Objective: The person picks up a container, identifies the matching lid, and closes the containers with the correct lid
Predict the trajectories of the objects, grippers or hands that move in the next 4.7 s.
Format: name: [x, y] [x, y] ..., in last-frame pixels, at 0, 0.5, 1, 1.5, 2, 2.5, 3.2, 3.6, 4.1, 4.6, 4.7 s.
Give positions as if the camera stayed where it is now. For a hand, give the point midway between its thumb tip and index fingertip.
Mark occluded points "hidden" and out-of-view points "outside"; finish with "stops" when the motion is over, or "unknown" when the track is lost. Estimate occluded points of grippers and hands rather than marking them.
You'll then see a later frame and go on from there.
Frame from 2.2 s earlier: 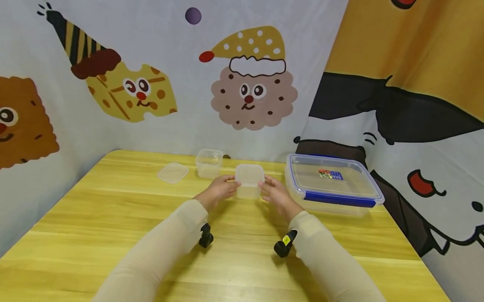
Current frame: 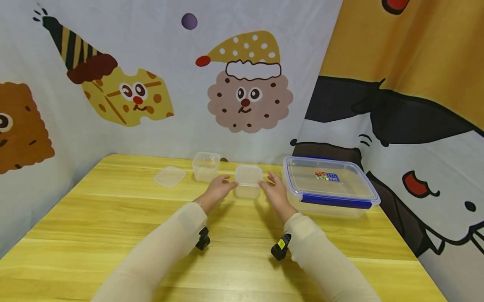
left hand: [235, 180] [225, 180] [212, 174] [200, 170] [190, 165] [186, 160] [189, 159] [190, 161] [191, 162] stops
right hand: [265, 177] [264, 177] [262, 174] [256, 167] [247, 158] [238, 151] [228, 151] [223, 156] [221, 163] [221, 167] [221, 168]

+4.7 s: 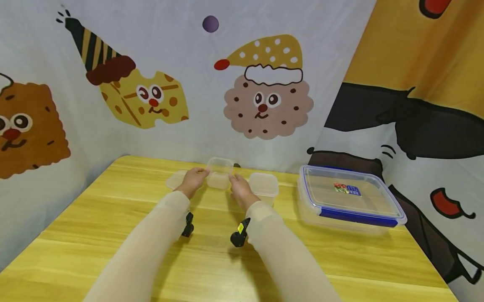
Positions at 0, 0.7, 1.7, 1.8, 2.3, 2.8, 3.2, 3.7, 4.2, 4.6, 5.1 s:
small clear open container: [219, 173] [220, 173] [218, 170] [218, 170] [219, 166] [226, 166] [235, 169] [246, 175] [255, 187] [258, 198] [258, 208]
left hand: [207, 170] [208, 171] [207, 171] [206, 171] [208, 168] [213, 168] [222, 172] [234, 181] [242, 193] [243, 203] [245, 211]
right hand: [234, 174] [231, 176] [230, 173] [230, 173] [232, 170] [241, 170] [252, 174] [263, 184] [272, 197] [275, 208] [277, 216]

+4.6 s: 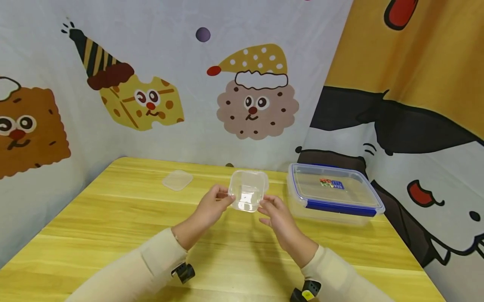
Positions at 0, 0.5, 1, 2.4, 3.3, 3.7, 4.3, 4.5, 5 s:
small clear open container: [247, 190] [248, 200] [248, 210] [247, 218] [247, 219] [247, 218] [249, 218] stops
left hand: [234, 196] [236, 203] [236, 212] [233, 217] [234, 203] [235, 205] [237, 208] stops
right hand: [263, 200] [265, 208] [264, 219] [262, 226] [264, 217] [264, 217] [266, 215] stops

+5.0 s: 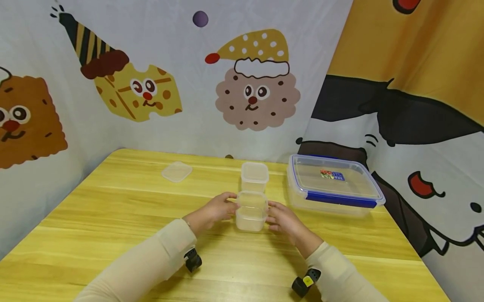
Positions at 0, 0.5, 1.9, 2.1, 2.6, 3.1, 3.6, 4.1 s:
left hand: [240, 201] [235, 199] [171, 160] [169, 160] [167, 162] [168, 164] [169, 166] [169, 168]

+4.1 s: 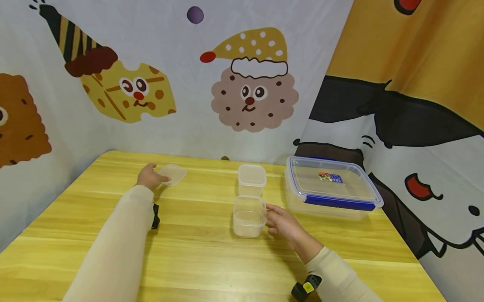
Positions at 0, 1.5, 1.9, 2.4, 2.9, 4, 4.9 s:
small translucent square lid: [171, 174] [172, 174] [172, 174] [170, 174] [170, 174] [176, 169] [191, 168]
left hand: [162, 171] [165, 175] [165, 175] [163, 176] [162, 174] [168, 167] [183, 164]
right hand: [266, 210] [266, 211] [267, 210] [267, 211] [267, 211] [269, 210] [277, 204]

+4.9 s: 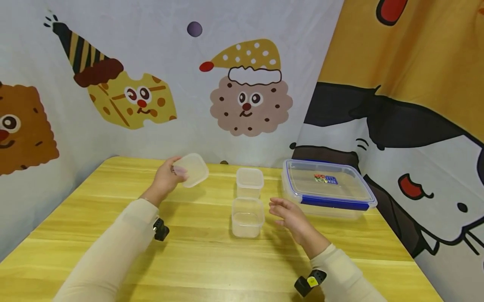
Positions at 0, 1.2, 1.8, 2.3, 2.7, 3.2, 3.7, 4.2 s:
small translucent square lid: [191, 169] [215, 173] [226, 178] [237, 180] [242, 182] [247, 185] [249, 190] [248, 195]
left hand: [184, 167] [208, 173] [220, 179] [228, 185] [233, 184] [237, 187] [240, 190] [239, 194]
right hand: [273, 204] [272, 197] [271, 191] [269, 184] [264, 184] [261, 183] [260, 186] [258, 190]

